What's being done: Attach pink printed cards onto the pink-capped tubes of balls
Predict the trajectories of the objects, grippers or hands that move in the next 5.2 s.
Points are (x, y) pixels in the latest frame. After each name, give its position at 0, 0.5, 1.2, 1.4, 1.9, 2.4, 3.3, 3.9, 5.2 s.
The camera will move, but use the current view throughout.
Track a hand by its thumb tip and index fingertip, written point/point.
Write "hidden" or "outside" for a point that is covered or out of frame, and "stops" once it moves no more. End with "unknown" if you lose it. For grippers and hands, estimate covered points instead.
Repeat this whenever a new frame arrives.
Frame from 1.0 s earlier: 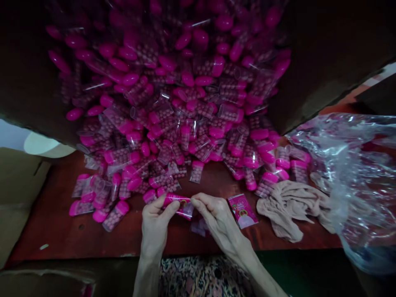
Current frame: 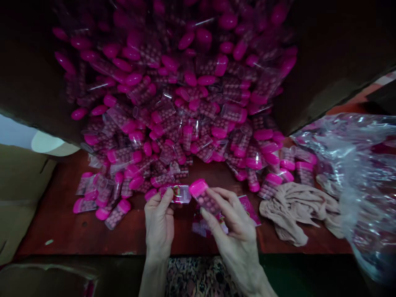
pink printed card sleeve: (175, 194) (178, 195) (179, 191) (183, 190) (185, 189) (184, 192) (181, 192) (181, 194) (206, 180)
pink-capped tube of balls: (205, 196) (204, 206) (203, 206) (203, 208) (206, 206) (205, 213) (201, 212) (204, 213) (206, 207)
left hand: (171, 188)/(171, 191) (177, 188)/(171, 184) (185, 189)/(178, 186) (190, 191)/(186, 189) (196, 191)/(201, 190) (194, 196)/(205, 197) (191, 195)/(201, 197) (199, 205)/(208, 199) (215, 202)/(210, 196)
right hand: (209, 210)/(206, 190) (210, 216)/(202, 201) (207, 217)/(204, 199) (205, 219)/(204, 201) (208, 217)/(209, 200) (203, 224)/(206, 207) (201, 223)/(200, 207) (200, 223)/(208, 206) (219, 191)/(215, 195)

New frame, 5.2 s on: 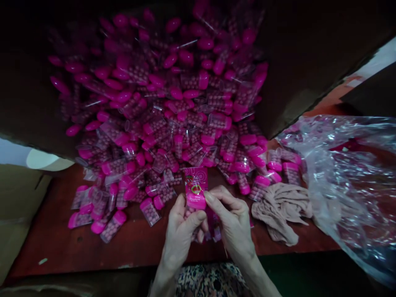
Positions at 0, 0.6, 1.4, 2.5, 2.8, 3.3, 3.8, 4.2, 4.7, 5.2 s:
pink printed card sleeve: (196, 186) (194, 184) (174, 177) (172, 187) (179, 188) (177, 191) (175, 191) (174, 190) (177, 190) (181, 192)
pink-capped tube of balls: (196, 213) (193, 209) (184, 202) (187, 210) (191, 208) (190, 210) (187, 210) (184, 209) (184, 208) (190, 212)
left hand: (204, 207)/(200, 201) (198, 202)/(192, 197) (173, 191)/(180, 192) (176, 195)/(189, 194) (183, 199)/(195, 198) (182, 199)/(191, 197) (176, 200)/(188, 199) (168, 200)/(185, 195) (177, 202)/(186, 195) (184, 205)/(190, 199)
right hand: (207, 196)/(204, 200) (203, 191)/(202, 194) (188, 215)/(193, 205) (193, 220)/(186, 217) (196, 220)/(187, 210) (194, 223)/(186, 209) (191, 221)/(182, 214) (191, 214)/(184, 224) (188, 212)/(183, 222) (193, 221)/(186, 212)

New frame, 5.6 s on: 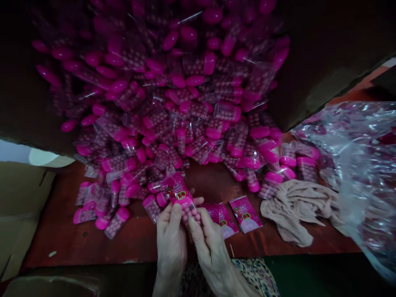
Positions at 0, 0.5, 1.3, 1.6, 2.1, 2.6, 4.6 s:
pink printed card sleeve: (178, 191) (175, 194) (169, 199) (165, 202) (165, 205) (174, 204) hidden
pink-capped tube of balls: (189, 210) (187, 212) (183, 219) (181, 222) (182, 225) (192, 221) hidden
left hand: (180, 202)/(188, 199) (184, 197)/(190, 196) (173, 206)/(186, 200) (176, 201)/(185, 202) (179, 206)/(185, 208) (183, 214)/(198, 212) unknown
right hand: (194, 222)/(187, 215) (190, 223)/(181, 219) (187, 230)/(179, 228) (185, 236)/(180, 216) (181, 231)/(176, 222) (191, 226)/(187, 233) (211, 224)/(207, 217)

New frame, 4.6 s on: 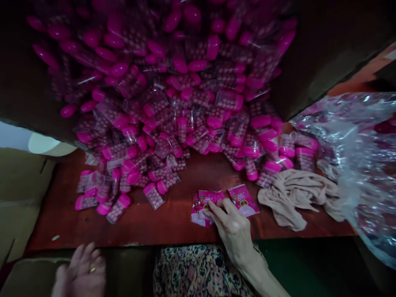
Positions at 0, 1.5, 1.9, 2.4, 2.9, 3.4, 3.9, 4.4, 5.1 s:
pink printed card sleeve: (213, 205) (204, 202) (199, 201) (194, 197) (191, 197) (192, 194) (193, 189) stops
pink-capped tube of balls: hidden hidden hidden hidden hidden (226, 179) (230, 204) (237, 214) (228, 198)
right hand: (210, 208)/(206, 202) (208, 210)/(202, 209) (210, 207)/(206, 220) (238, 195)/(229, 191) (231, 172)/(241, 156) (224, 178)/(221, 168) (222, 204)/(227, 197) (232, 217)/(234, 207) (223, 194)/(229, 188)

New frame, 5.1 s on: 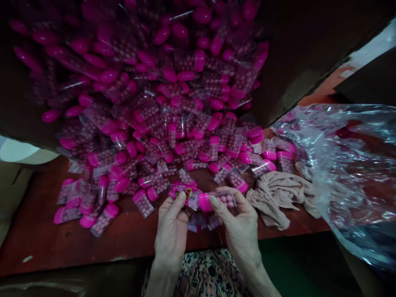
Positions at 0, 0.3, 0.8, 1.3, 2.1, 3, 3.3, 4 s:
pink printed card sleeve: (184, 195) (186, 196) (184, 193) (185, 193) (183, 186) (191, 189) (185, 188) (182, 194)
pink-capped tube of balls: (217, 201) (219, 203) (212, 200) (212, 201) (205, 199) (205, 211) (202, 208) (199, 211)
left hand: (184, 192)/(184, 191) (189, 193)/(186, 190) (188, 192)/(185, 190) (197, 197)/(194, 195) (192, 193)/(192, 191) (192, 202)/(201, 201) (191, 200)/(197, 195) (190, 203)/(189, 194)
right hand: (212, 198)/(218, 192) (215, 198)/(220, 193) (210, 200)/(213, 197) (207, 201)/(212, 198) (202, 203)/(203, 198) (197, 214)/(196, 221) stops

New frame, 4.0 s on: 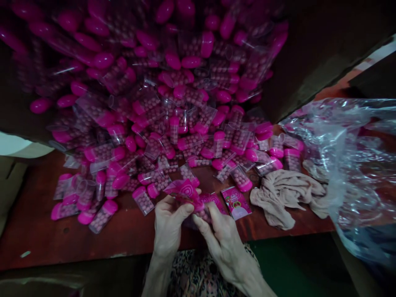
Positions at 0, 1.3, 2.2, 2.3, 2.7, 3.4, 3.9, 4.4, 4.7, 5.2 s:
pink printed card sleeve: (184, 192) (187, 185) (186, 185) (184, 186) (184, 189) (178, 189) (183, 189) (179, 186) (184, 190) (180, 190)
pink-capped tube of balls: (202, 210) (203, 209) (201, 204) (200, 204) (199, 207) (197, 209) (199, 210) (198, 206) (199, 209) (192, 209)
left hand: (193, 202)/(191, 193) (191, 200)/(197, 194) (180, 195)/(192, 195) (180, 196)/(191, 194) (179, 201)/(189, 197) (182, 200)/(185, 197) (188, 204)/(186, 198) (183, 199)/(181, 192) (185, 201)/(185, 200) (172, 202)/(172, 200)
right hand: (198, 216)/(197, 219) (199, 216)/(201, 191) (198, 207)/(196, 197) (198, 207)/(195, 198) (197, 211)/(195, 198) (194, 213)/(193, 198) (192, 212)/(191, 215) (191, 210)/(190, 203) (192, 211)/(190, 213) (191, 209)/(189, 216)

